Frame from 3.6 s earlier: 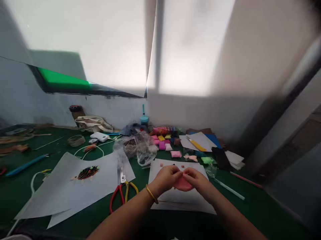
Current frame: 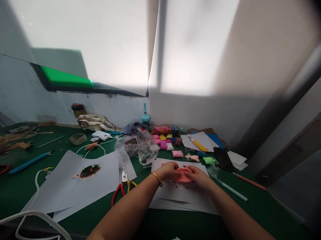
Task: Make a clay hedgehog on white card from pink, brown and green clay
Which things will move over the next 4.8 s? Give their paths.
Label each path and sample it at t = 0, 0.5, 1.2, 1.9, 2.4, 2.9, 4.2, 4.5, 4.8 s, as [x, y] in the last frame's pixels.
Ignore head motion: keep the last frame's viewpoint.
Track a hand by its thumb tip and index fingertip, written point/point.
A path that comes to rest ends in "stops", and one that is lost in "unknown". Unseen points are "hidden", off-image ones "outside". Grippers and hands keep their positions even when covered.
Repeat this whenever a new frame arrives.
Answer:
large flattened pink clay piece: [184, 176] [184, 176] [186, 171] [186, 168] [186, 173] [185, 175] [181, 182] [180, 188] [180, 185]
left hand: [179, 175]/[179, 173] [181, 173]/[179, 174] [183, 173]/[181, 172] [185, 167]/[185, 163] [184, 165]/[185, 166] [185, 167]/[185, 171] [190, 179]/[188, 183] [193, 186]/[188, 191] [189, 174]/[190, 184]
right hand: [185, 172]/[183, 171] [185, 170]/[184, 170] [189, 169]/[186, 167] [185, 174]/[185, 163] [185, 179]/[182, 159] [185, 182]/[180, 163] [187, 183]/[184, 174] [188, 186]/[190, 184] [205, 163]/[205, 158]

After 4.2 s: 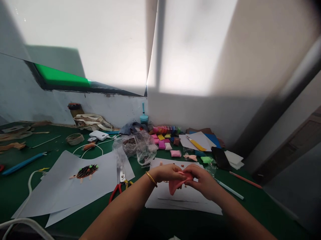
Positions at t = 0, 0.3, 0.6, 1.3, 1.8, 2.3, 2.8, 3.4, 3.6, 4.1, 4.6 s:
large flattened pink clay piece: [179, 182] [178, 188] [178, 184] [178, 183] [180, 176] [183, 173] [182, 175] [180, 171] [182, 170] [176, 176] [176, 177]
small pink clay lump: hidden hidden [207, 160] [205, 164] [204, 168] stops
left hand: [188, 178]/[186, 183] [191, 185]/[186, 191] [187, 173]/[188, 184] [187, 179]/[189, 174] [183, 178]/[180, 169] [182, 175]/[181, 166] [181, 169]/[182, 169] [181, 164]/[178, 160] [174, 167]/[172, 162] [170, 188]/[169, 177] [169, 187]/[171, 180]
right hand: [185, 182]/[182, 174] [186, 186]/[188, 184] [203, 162]/[203, 157] [203, 164]/[202, 162] [187, 166]/[184, 169] [189, 164]/[185, 171] [182, 173]/[181, 175] [182, 176]/[177, 162] [183, 173]/[178, 165] [178, 179]/[174, 171] [177, 180]/[173, 173]

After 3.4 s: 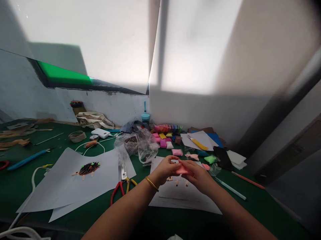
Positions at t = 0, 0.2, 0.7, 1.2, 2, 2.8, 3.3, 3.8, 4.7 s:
large flattened pink clay piece: [182, 169] [183, 169] [178, 175] [177, 175] [181, 175] [183, 175] [183, 176] [178, 175] [176, 177]
left hand: [183, 163]/[180, 158] [176, 166]/[174, 161] [171, 186]/[170, 176] [170, 185]/[172, 178] [177, 176]/[176, 168] [183, 176]/[180, 171] [182, 174]/[179, 167] [170, 188]/[172, 179] [170, 190]/[173, 185]
right hand: [184, 175]/[179, 161] [185, 172]/[179, 164] [180, 178]/[175, 169] [179, 179]/[175, 172] [188, 171]/[183, 165] [188, 173]/[186, 169] [188, 176]/[185, 167] [181, 182]/[175, 179] [179, 182]/[173, 176]

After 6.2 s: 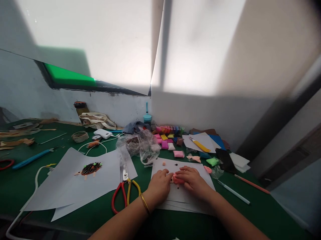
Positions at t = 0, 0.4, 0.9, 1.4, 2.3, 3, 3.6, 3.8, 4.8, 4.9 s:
large flattened pink clay piece: [179, 179] [180, 177] [180, 179] [183, 179] [183, 178] [182, 179] [183, 178] [183, 177] stops
left hand: [169, 181]/[174, 175] [172, 180]/[174, 172] [168, 182]/[171, 169] [174, 179]/[173, 167] [171, 181]/[173, 167] [175, 175]/[172, 163] [176, 179]/[173, 163] [178, 183]/[174, 163] [188, 182]/[182, 165] [188, 182]/[182, 165]
right hand: [184, 181]/[175, 177] [185, 176]/[175, 166] [181, 172]/[170, 164] [193, 175]/[184, 165] [192, 176]/[183, 165] [191, 176]/[183, 166] [190, 176]/[183, 166] [187, 184]/[182, 166] [193, 180]/[187, 167] [193, 180]/[187, 167]

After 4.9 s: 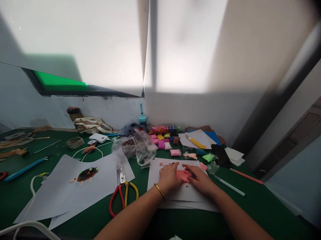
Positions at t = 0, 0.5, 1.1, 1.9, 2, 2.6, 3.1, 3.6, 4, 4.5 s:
white card with clay hedgehog head and feet: [182, 187] [182, 187] [182, 187] [182, 187] [182, 187] [179, 186] [175, 187] [170, 190] stops
left hand: [185, 180]/[179, 163] [181, 175]/[179, 166] [174, 175]/[179, 168] [182, 175]/[186, 170] [183, 180]/[185, 174] [174, 166]/[178, 164] [173, 172]/[179, 170] [162, 185]/[163, 171] [164, 186]/[163, 176] [162, 183]/[163, 179]
right hand: [189, 177]/[183, 165] [190, 175]/[185, 166] [194, 174]/[186, 164] [196, 176]/[186, 165] [195, 176]/[186, 166] [198, 181]/[188, 168] [194, 179]/[184, 166] stops

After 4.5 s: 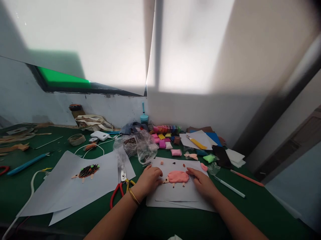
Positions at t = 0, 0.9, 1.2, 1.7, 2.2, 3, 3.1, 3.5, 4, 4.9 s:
left hand: [162, 181]/[164, 178] [162, 181]/[164, 183] [162, 180]/[164, 183] [161, 179]/[170, 177] [163, 178]/[168, 178] [164, 179]/[169, 179] [164, 179]/[169, 179] [165, 180]/[169, 179] [165, 180]/[169, 179] [171, 184]/[176, 179]
right hand: [196, 179]/[187, 168] [196, 179]/[187, 168] [196, 180]/[187, 168] [196, 179]/[187, 168] [177, 180]/[169, 177] [176, 183]/[168, 178] [175, 183]/[168, 178] [176, 187]/[167, 178] [178, 189]/[168, 182] [193, 176]/[184, 168]

